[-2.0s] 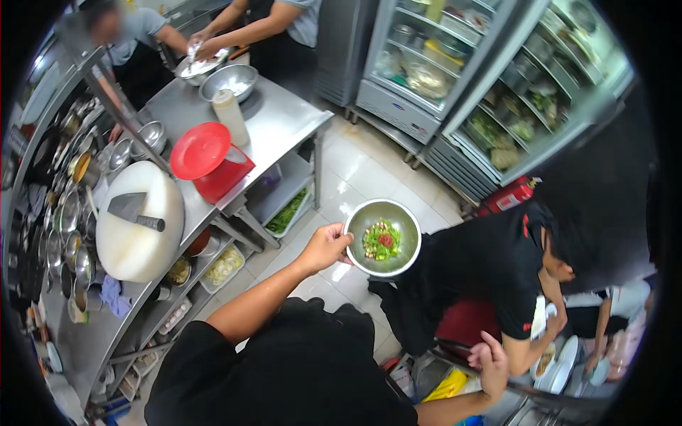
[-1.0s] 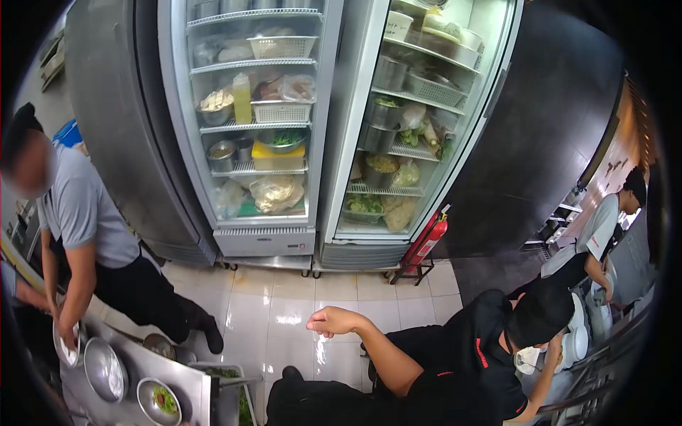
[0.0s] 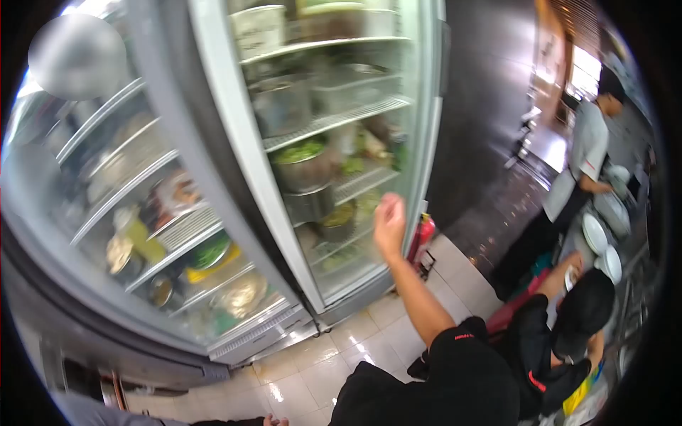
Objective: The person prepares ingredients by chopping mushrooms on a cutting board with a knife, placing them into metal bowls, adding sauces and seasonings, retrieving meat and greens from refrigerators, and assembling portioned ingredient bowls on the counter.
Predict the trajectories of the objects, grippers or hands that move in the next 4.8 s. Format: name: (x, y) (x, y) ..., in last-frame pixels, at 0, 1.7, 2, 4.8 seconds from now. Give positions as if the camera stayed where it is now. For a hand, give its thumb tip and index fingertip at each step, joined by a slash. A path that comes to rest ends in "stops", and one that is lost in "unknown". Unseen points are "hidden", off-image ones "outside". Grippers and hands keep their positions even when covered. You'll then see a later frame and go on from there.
glass refrigerator door: (325, 149) (397, 255) (234, 271) hidden
left hand: (283, 421)/(271, 415) outside outside/(375, 425) unknown
right hand: (380, 207)/(382, 202) (519, 338)/(491, 344) (470, 351)/(458, 361) unknown

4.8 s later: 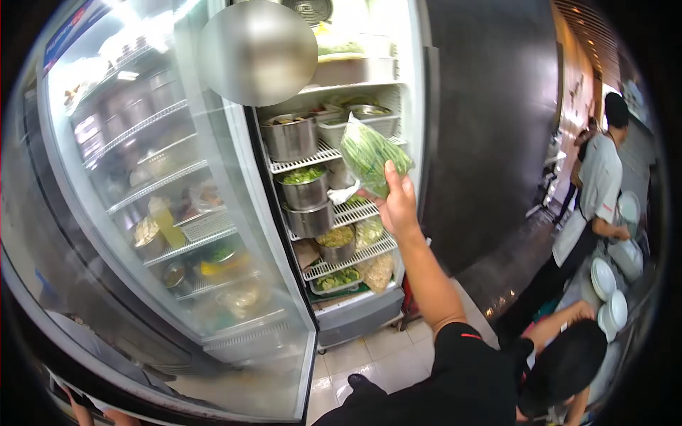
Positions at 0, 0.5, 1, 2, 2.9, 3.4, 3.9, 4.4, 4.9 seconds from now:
glass refrigerator door: hidden (244, 241) (335, 298) hidden hidden hidden hidden hidden hidden
clear plastic bag for green beans: hidden (533, 314) outside hidden hidden hidden hidden hidden hidden

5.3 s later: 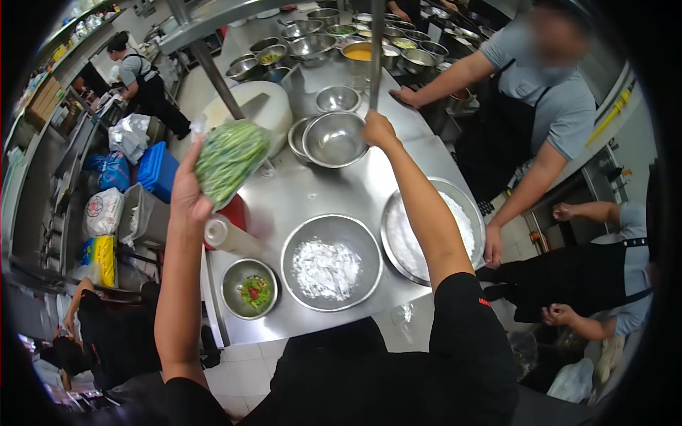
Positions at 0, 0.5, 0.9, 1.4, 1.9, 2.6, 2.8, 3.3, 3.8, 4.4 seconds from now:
clear plastic bag for green beans: (231, 160) (309, 170) (227, 302) hidden hidden outside outside outside outside outside
small steel mixing bowl: (336, 140) (357, 180) stops
left hand: (195, 137)/(223, 133) (290, 144)/(293, 146) (201, 284)/(209, 279) (198, 375)/(212, 373) unknown
right hand: (364, 131)/(371, 121) (373, 154)/(383, 154) (212, 356)/(212, 350) (135, 404)/(134, 399) unknown

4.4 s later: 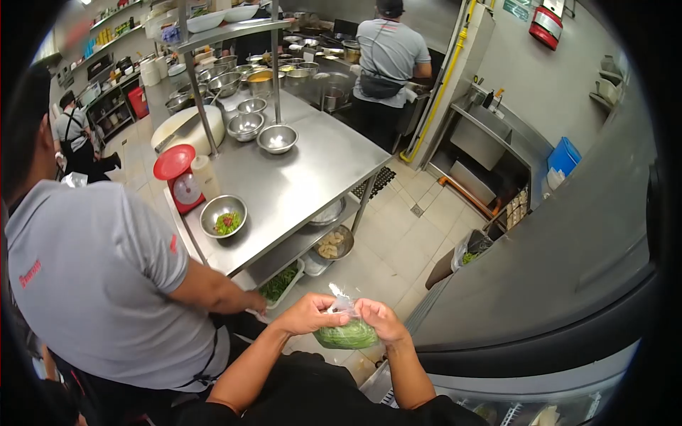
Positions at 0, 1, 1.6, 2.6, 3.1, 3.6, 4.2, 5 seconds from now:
clear plastic bag for green beans: (345, 329) (307, 142) (282, 124) (279, 132) (286, 130) (286, 110) (287, 100) (481, 205)
left hand: (347, 316)/(352, 313) (299, 135)/(299, 135) (278, 118)/(274, 122) (287, 138)/(270, 135) (284, 127)/(273, 123) (279, 100)/(275, 97) (267, 91)/(267, 86) (413, 158)/(411, 158)
right hand: (364, 307)/(354, 315) (310, 114)/(310, 128) (279, 110)/(285, 112) (282, 125)/(282, 126) (288, 127)/(286, 127) (298, 127)/(288, 122) (304, 107)/(296, 105) (478, 205)/(486, 206)

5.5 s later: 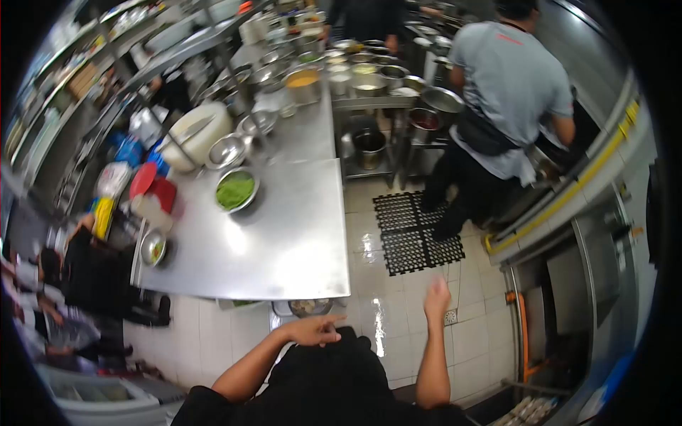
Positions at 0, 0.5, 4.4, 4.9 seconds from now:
small steel mixing bowl: (237, 191) (235, 191) hidden (334, 30)
left hand: (340, 337)/(345, 317) (280, 328)/(278, 316) unknown
right hand: (431, 286)/(431, 283) (250, 189)/(252, 193) unknown

